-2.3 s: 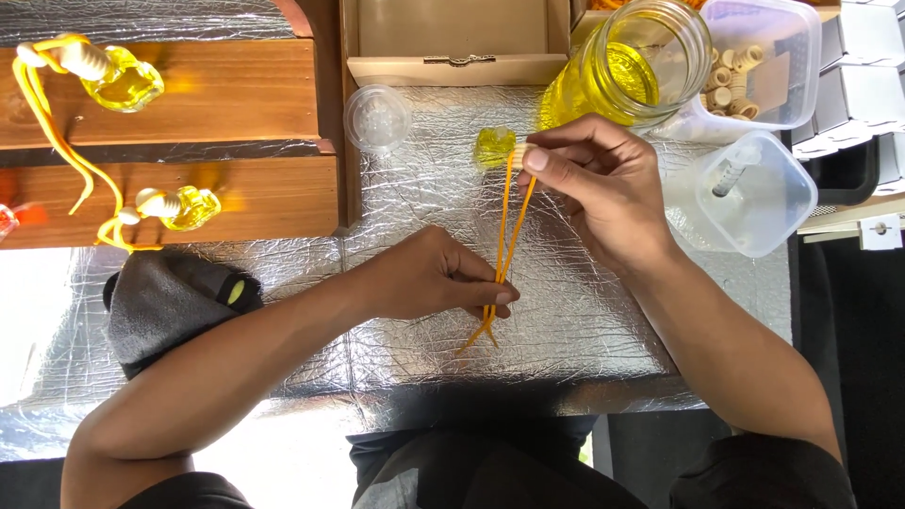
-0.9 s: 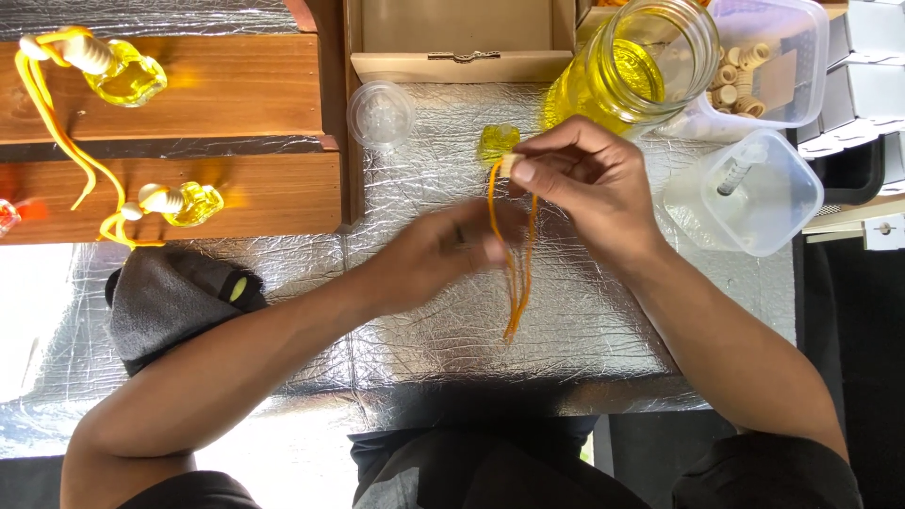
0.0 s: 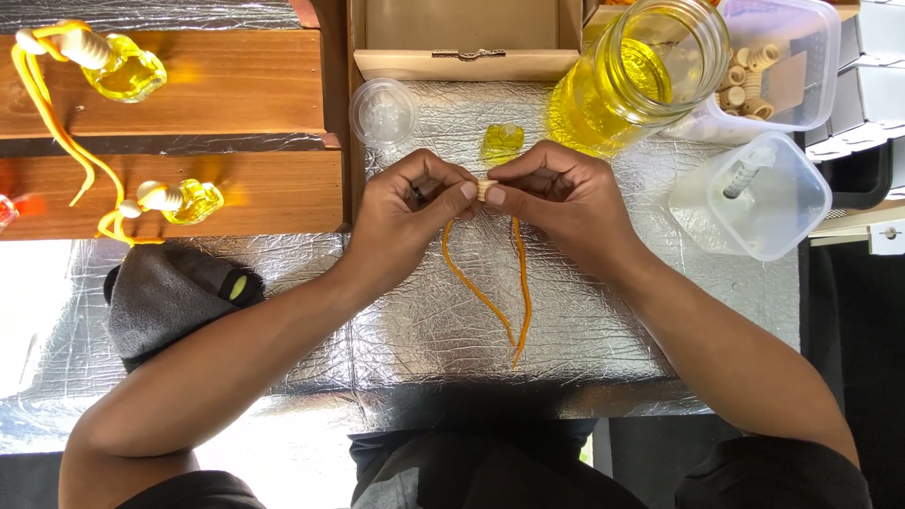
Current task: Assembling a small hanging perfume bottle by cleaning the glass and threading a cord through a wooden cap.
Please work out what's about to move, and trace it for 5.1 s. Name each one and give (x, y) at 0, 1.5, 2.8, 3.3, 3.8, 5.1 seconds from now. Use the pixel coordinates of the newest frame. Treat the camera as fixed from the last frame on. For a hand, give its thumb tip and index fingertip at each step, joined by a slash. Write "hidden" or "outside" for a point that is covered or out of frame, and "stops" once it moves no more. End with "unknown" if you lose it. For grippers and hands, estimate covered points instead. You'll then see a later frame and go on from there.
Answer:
orange cord: (519, 254) (493, 262) (497, 257) (515, 255) (519, 251) (506, 275)
ribbed wooden cap: (484, 189) (512, 176) (513, 170) (523, 158) (536, 145) (518, 158)
left hand: (471, 189)/(465, 190) (505, 247)/(493, 230) (503, 248)/(517, 234) (517, 289)/(523, 278) (507, 320)/(519, 300) (493, 391)/(487, 388)
right hand: (491, 198)/(492, 177) (525, 174)/(529, 161) (522, 167)/(528, 151) (531, 155)/(539, 136) (553, 142)/(557, 125) (526, 161)/(533, 141)

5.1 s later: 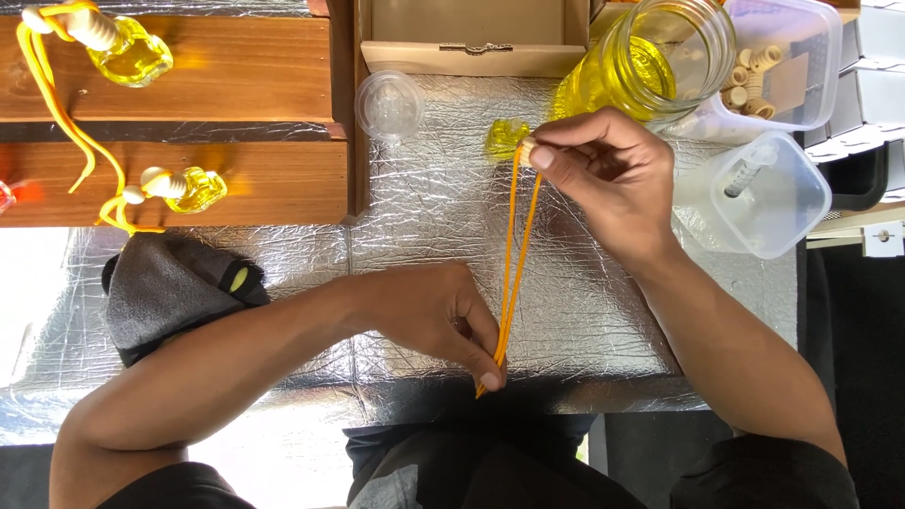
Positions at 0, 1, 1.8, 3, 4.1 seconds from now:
orange cord: (515, 269) (485, 211) (467, 190) (489, 196) (482, 189)
ribbed wooden cap: (527, 153) (473, 175) (474, 168) (469, 178) (466, 175)
left hand: (500, 385)/(494, 382) (495, 223)/(485, 250) (491, 243)/(492, 240) (493, 212)/(503, 213) (489, 211)/(501, 201)
right hand: (535, 155)/(542, 136) (540, 227)/(498, 227) (496, 204)/(497, 198) (495, 197)/(486, 182) (498, 197)/(496, 190)

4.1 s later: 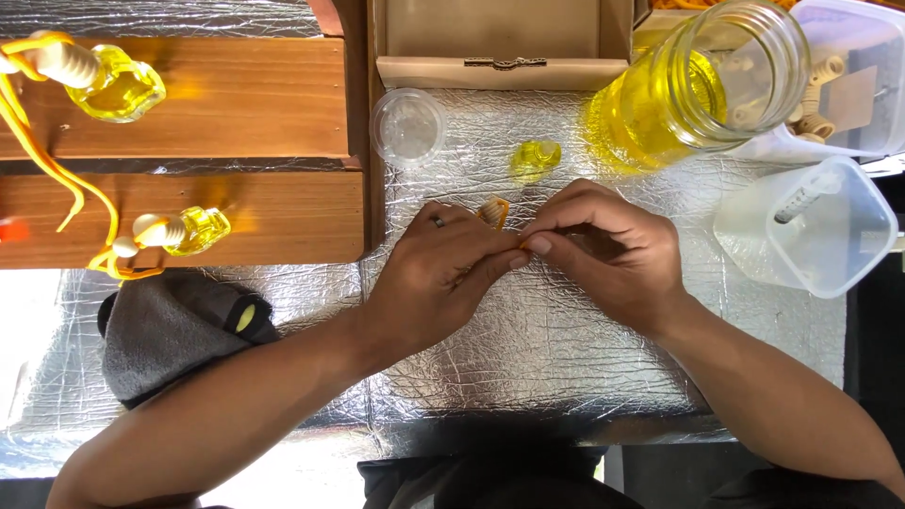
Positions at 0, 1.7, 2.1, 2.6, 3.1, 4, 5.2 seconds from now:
orange cord: (509, 229) (504, 267) (502, 262) (518, 255) (517, 261) (528, 275) (521, 256)
ribbed wooden cap: (492, 213) hidden hidden (517, 238) (512, 248) (512, 244) (512, 241)
small wooden bead: hidden hidden hidden outside (593, 253) (547, 261) (537, 282)
left hand: (518, 255)/(532, 246) (499, 263)/(512, 257) (498, 263)/(513, 257) (508, 274)/(520, 259) (514, 276)/(515, 286) (521, 278)/(533, 296) (534, 286)/(541, 283)
right hand: (527, 237)/(524, 229) (828, 75)/(802, 65) (773, 97)/(764, 90) (902, 156)/outside (597, 271)/(590, 237) (555, 272)/(553, 248) (549, 278)/(547, 272)

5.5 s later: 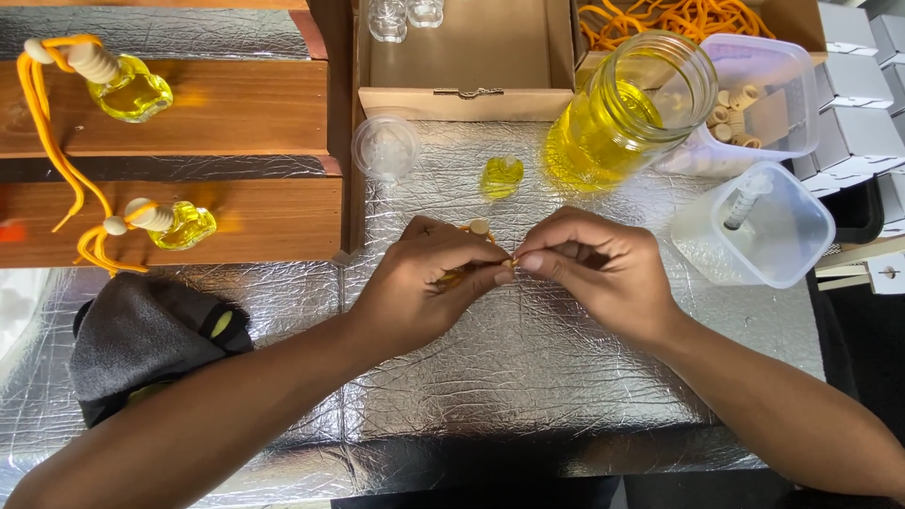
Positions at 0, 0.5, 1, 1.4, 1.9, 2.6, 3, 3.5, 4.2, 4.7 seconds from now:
orange cord: (506, 260) (510, 263) (517, 248) (539, 256) (555, 229) (545, 234) (531, 237) (545, 233) stops
ribbed wooden cap: (479, 228) (480, 230) (483, 230) (485, 232) hidden hidden hidden hidden (500, 268) (505, 282)
left hand: (510, 275)/(519, 265) (500, 272)/(514, 264) (495, 261)/(511, 256) (502, 275)/(514, 273) (504, 269)/(514, 264) (505, 263)/(514, 259) (508, 274)/(514, 276) (520, 286)/(526, 272) (506, 286)/(508, 229) (500, 295)/(517, 235)
right hand: (524, 256)/(515, 249) (535, 243)/(529, 242) (533, 263)/(525, 224) (513, 269)/(513, 258) (571, 220)/(559, 214) (550, 219)/(546, 229) (518, 259)/(514, 258) (548, 222)/(543, 230) (525, 251)/(521, 253) (527, 246)/(524, 251)

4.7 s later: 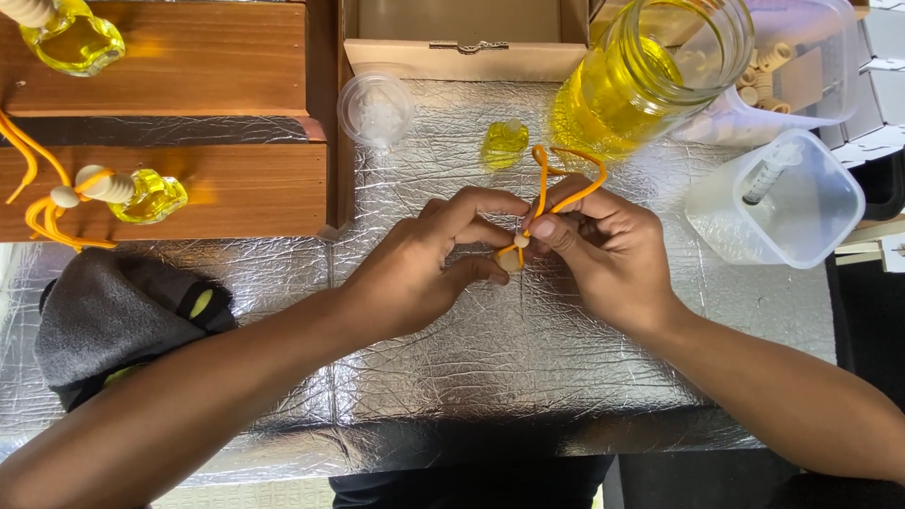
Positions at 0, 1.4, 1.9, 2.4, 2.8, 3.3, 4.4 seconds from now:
orange cord: (560, 202) (554, 224) (567, 214) (555, 214) (566, 206) (565, 211) (561, 191)
left hand: (503, 274)/(523, 209) (516, 252)/(525, 234) (524, 253)/(532, 251) (518, 248)/(524, 245) (523, 255)/(520, 249) stops
right hand: (533, 220)/(530, 227) (517, 236)/(522, 241) (537, 224)/(539, 230) (522, 238)/(514, 231) (523, 221)/(524, 236) (527, 216)/(530, 232) (516, 210)/(529, 226)

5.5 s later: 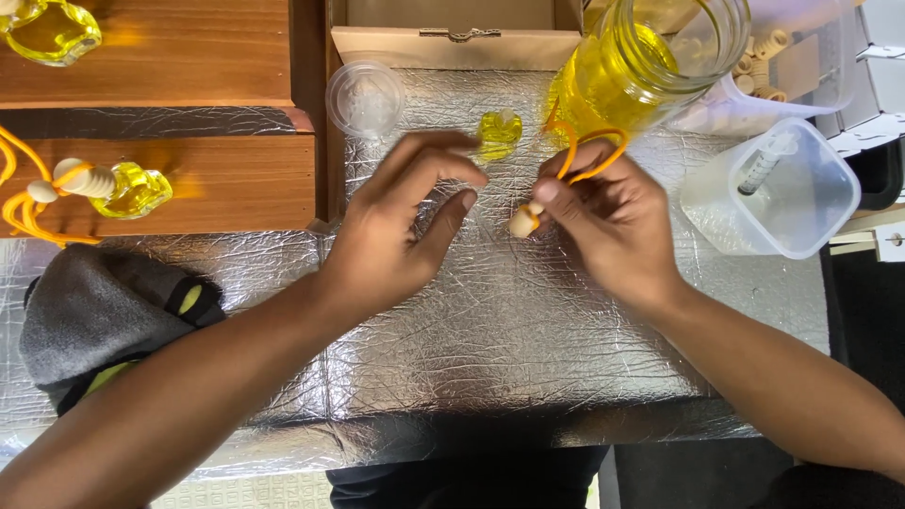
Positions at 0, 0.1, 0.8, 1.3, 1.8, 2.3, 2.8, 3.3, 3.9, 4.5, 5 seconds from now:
orange cord: (580, 167) (584, 159) (596, 147) (630, 155) (582, 182) (598, 163) (584, 183) (590, 178) (588, 175) (585, 178) (592, 164)
ribbed wooden cap: (523, 222) (531, 214) (562, 198) (561, 201) (522, 205) (541, 182) (522, 212) (529, 201) (530, 197) (526, 209) (535, 189)
small wooden bead: (536, 206) (543, 199) (573, 181) (581, 186) (539, 191) (560, 170) (545, 196) (549, 189) (551, 185) (549, 201) (559, 181)
small glass bottle of yellow perfume: (498, 136) (498, 136) (492, 149) (519, 236) (497, 226) (497, 233) (496, 229) (499, 220) (497, 214) (491, 228) (497, 208)
left hand: (472, 198)/(480, 181) (476, 194)/(494, 177) (505, 199)/(495, 173) (518, 261)/(514, 202) (502, 246)/(508, 202) (497, 252)/(511, 218) (499, 253)/(504, 202) (487, 235)/(507, 214) (489, 239)/(507, 205) (500, 266)/(488, 207) (490, 239)/(489, 203)
right hand: (538, 190)/(544, 184) (549, 181)/(555, 168) (582, 157)/(576, 150) (591, 164)/(602, 156) (532, 225)/(528, 186) (552, 194)/(551, 159) (530, 222)/(521, 190) (534, 213)/(527, 185) (536, 211)/(532, 190) (532, 230)/(542, 192) (538, 209)/(544, 178)

